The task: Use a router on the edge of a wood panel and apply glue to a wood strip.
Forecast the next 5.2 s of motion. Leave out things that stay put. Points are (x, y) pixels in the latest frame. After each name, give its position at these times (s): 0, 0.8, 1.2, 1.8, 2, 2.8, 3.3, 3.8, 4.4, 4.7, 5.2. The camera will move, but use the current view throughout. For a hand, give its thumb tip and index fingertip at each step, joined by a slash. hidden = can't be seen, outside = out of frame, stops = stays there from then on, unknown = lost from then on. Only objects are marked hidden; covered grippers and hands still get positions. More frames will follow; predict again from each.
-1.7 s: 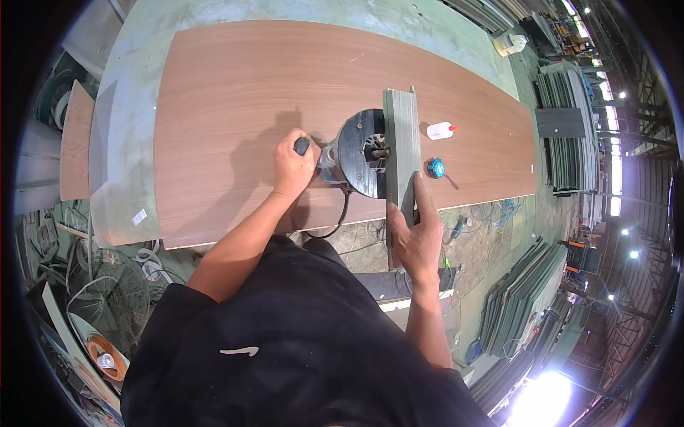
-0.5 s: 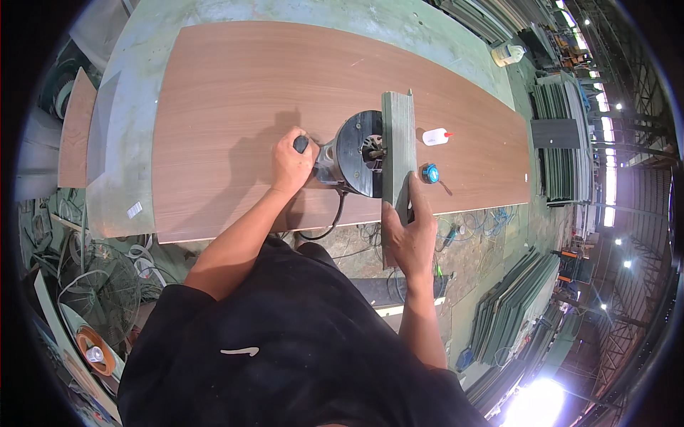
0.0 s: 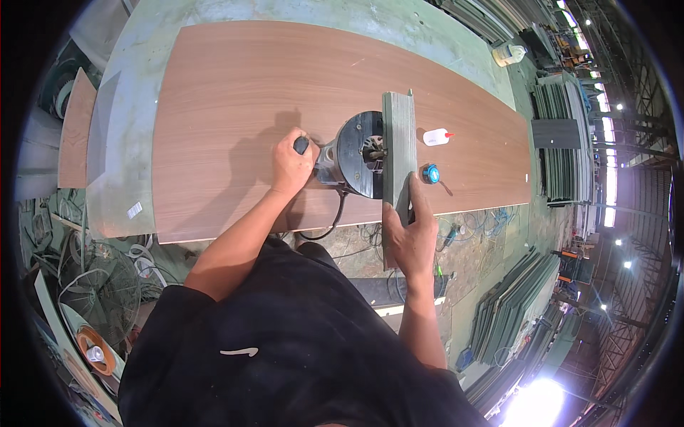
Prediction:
grey wood-grain strip: (400, 173) (397, 174) (453, 190) (393, 157) (394, 164) (394, 164) (418, 153) (451, 171) (401, 164) stops
left hand: (307, 143)/(306, 139) (307, 142)/(304, 138) (306, 141)/(301, 140) (284, 132)/(283, 121) (281, 132)/(279, 119) (298, 134)/(284, 117) (279, 271)/(263, 260) (459, 227)/(445, 202) (411, 224)/(389, 204) (410, 220)/(383, 201) (418, 226)/(383, 204)
right hand: (390, 208)/(414, 177) (390, 208)/(416, 180) (430, 211)/(437, 196) (383, 184)/(389, 177) (370, 190)/(361, 193) (391, 182)/(405, 166) (417, 172)/(409, 161) (452, 193)/(432, 167) (415, 116)/(399, 93) (423, 126)/(405, 76) (429, 122)/(388, 101)

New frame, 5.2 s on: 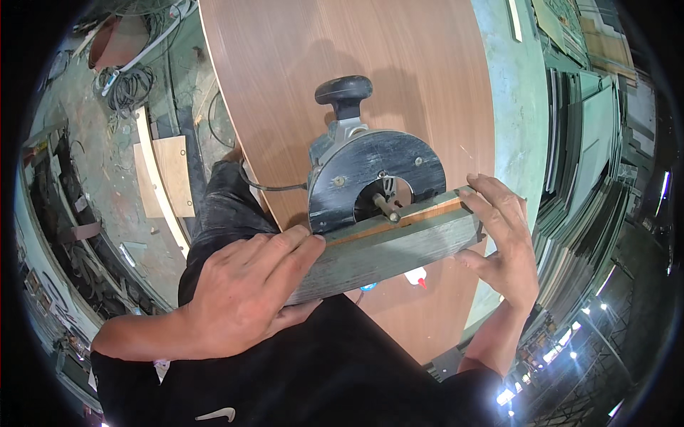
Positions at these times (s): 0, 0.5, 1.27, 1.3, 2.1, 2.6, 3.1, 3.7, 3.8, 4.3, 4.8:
grey wood-grain strip: (385, 250) (380, 250) (385, 247) (385, 247) (376, 250) (377, 247) (373, 232) (359, 193) (362, 192) (368, 231) (371, 233)
white glue bottle with red nozzle: (415, 275) (415, 275) (415, 275) (415, 275) (415, 275) (415, 275) (415, 275) (413, 267) (415, 268) (356, 338) (244, 339)
left hand: (303, 306)/(313, 243) (297, 303)/(303, 247) (302, 300)/(309, 246) (303, 300)/(310, 246) (304, 286)/(315, 242) (304, 286)/(314, 236) (304, 275)/(304, 210) (286, 242)/(285, 195) (284, 239)/(284, 192) (308, 263)/(301, 212) (321, 263)/(325, 206)
right hand: (452, 261)/(465, 195) (451, 254)/(461, 196) (451, 251)/(462, 196) (451, 251)/(462, 195) (451, 250)/(460, 192) (449, 244)/(461, 187) (502, 279)/(530, 255) (397, 261)/(419, 257) (399, 257)/(416, 251) (336, 321)/(363, 299) (227, 330)/(267, 311)

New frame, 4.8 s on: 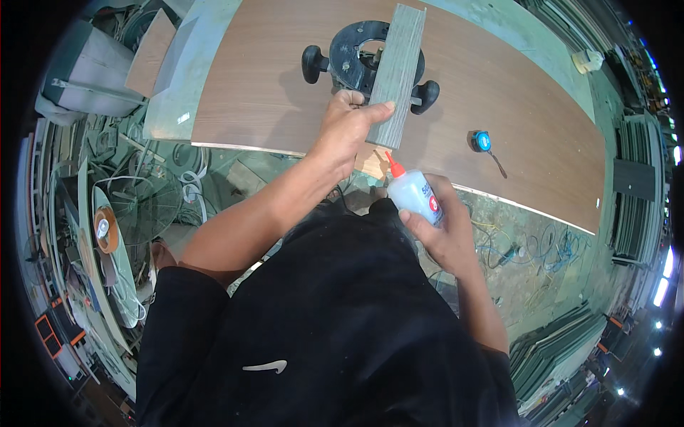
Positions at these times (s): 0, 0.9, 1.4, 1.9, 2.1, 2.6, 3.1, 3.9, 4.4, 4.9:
grey wood-grain strip: (397, 75) (399, 74) (399, 75) (396, 73) (396, 70) (395, 72) (400, 69) (410, 75) stops
white glue bottle with red nozzle: (414, 195) (427, 190) (470, 178) (489, 89) (478, 77) (468, 74) (459, 64) stops
left hand: (393, 106)/(370, 99) (394, 107)/(374, 99) (393, 108)/(372, 102) (387, 111)/(363, 109) (383, 110)/(356, 111) (388, 110)/(366, 109) (398, 109)/(368, 96) (392, 124)/(364, 96) (391, 139)/(372, 113) (390, 138)/(372, 119)
right hand: (406, 216)/(420, 183) (413, 207)/(435, 176) (464, 188)/(472, 161) (484, 93)/(491, 81) (473, 79)/(480, 71) (464, 78)/(476, 69) (472, 49)/(470, 40) (420, 9)/(413, 11) stops

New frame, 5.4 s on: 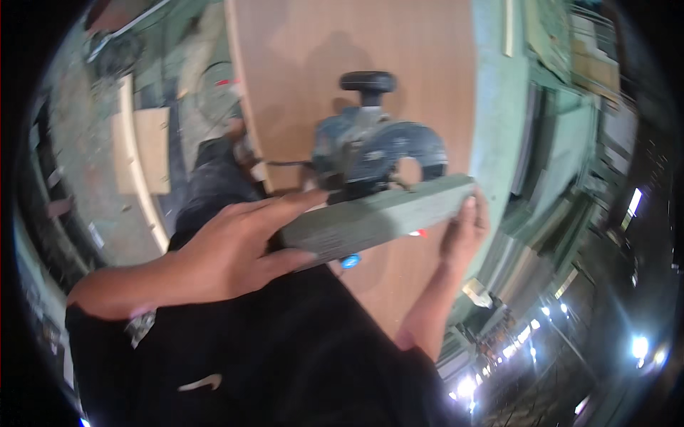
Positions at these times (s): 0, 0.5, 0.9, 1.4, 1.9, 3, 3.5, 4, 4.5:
left hand: (303, 262)/(316, 200) (280, 269)/(302, 219) (275, 267)/(299, 221) (275, 270)/(300, 223) (279, 270)/(298, 223) (277, 265)/(294, 218) (278, 265)/(297, 219) (297, 275)/(298, 218) (294, 268)/(292, 220)
right hand: (468, 199)/(468, 182) (447, 212)/(462, 175) (447, 214)/(460, 176) (445, 215)/(457, 178) (448, 210)/(462, 173) (461, 218)/(473, 181) (452, 210)/(463, 176) (451, 212)/(462, 177) (448, 213)/(458, 178)

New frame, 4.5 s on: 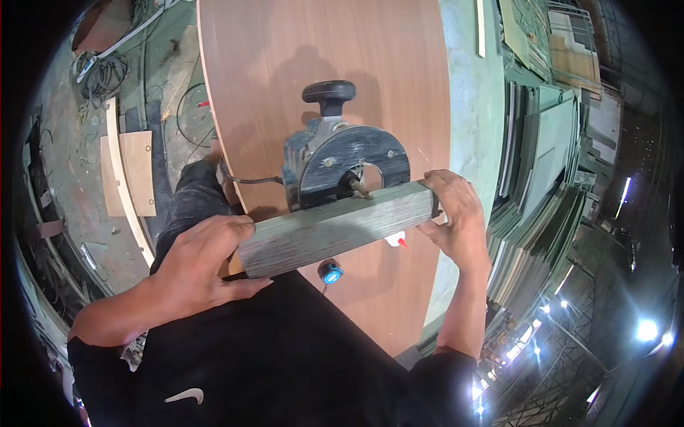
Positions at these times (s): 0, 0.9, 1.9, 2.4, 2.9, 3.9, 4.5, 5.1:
grey wood-grain strip: (340, 230) (338, 229) (338, 230) (343, 227) (343, 228) (332, 216) (356, 208) (343, 207)
white glue bottle with red nozzle: (395, 239) (395, 239) (395, 239) (395, 239) (395, 239) (395, 239) (395, 239) (437, 221)
left hand: (260, 283)/(251, 234) (258, 283)/(248, 232) (253, 279)/(248, 229) (259, 282)/(255, 233) (261, 277)/(250, 237) (247, 252)/(244, 192) (426, 184)/(426, 139) (418, 204)/(423, 149)
right hand: (422, 220)/(427, 181) (420, 219)/(427, 182) (419, 223)/(426, 183) (420, 218)/(429, 178) (419, 215)/(428, 177) (415, 225)/(429, 174) (390, 248)/(409, 231) (427, 230)/(443, 206)

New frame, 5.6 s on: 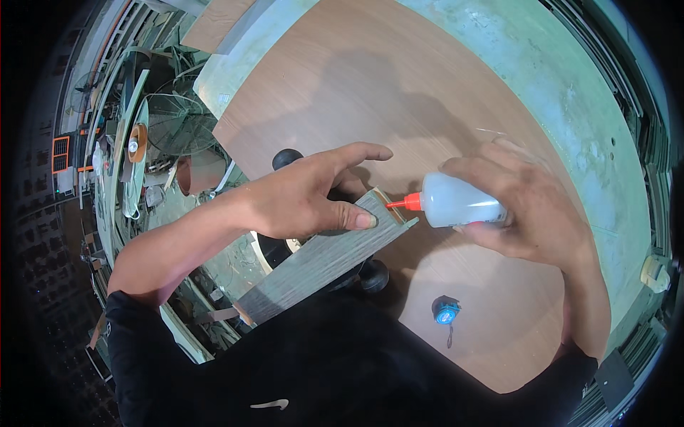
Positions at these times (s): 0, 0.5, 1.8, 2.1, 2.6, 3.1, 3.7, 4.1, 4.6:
grey wood-grain strip: (324, 257) (325, 257) (304, 272) (321, 270) (331, 266) (337, 267) (340, 269) (348, 271) (349, 275)
white glue bottle with red nozzle: (460, 202) (456, 202) (493, 334) (353, 375) (279, 343) (273, 351) (287, 355) (299, 371) (302, 379)
left hand: (374, 229)/(387, 155) (374, 228)/(388, 155) (314, 220)/(314, 137) (260, 274)/(265, 274) (284, 298)/(281, 291) (287, 300)/(287, 292) (285, 292)/(292, 292) (279, 268)/(300, 287) (282, 283)/(301, 306)
right hand: (477, 225)/(454, 176) (469, 239)/(449, 174) (458, 372)/(522, 292) (317, 395)/(381, 356) (261, 345)/(293, 341) (255, 345)/(284, 350) (268, 356)/(300, 350) (278, 384)/(314, 364) (279, 392)/(313, 373)

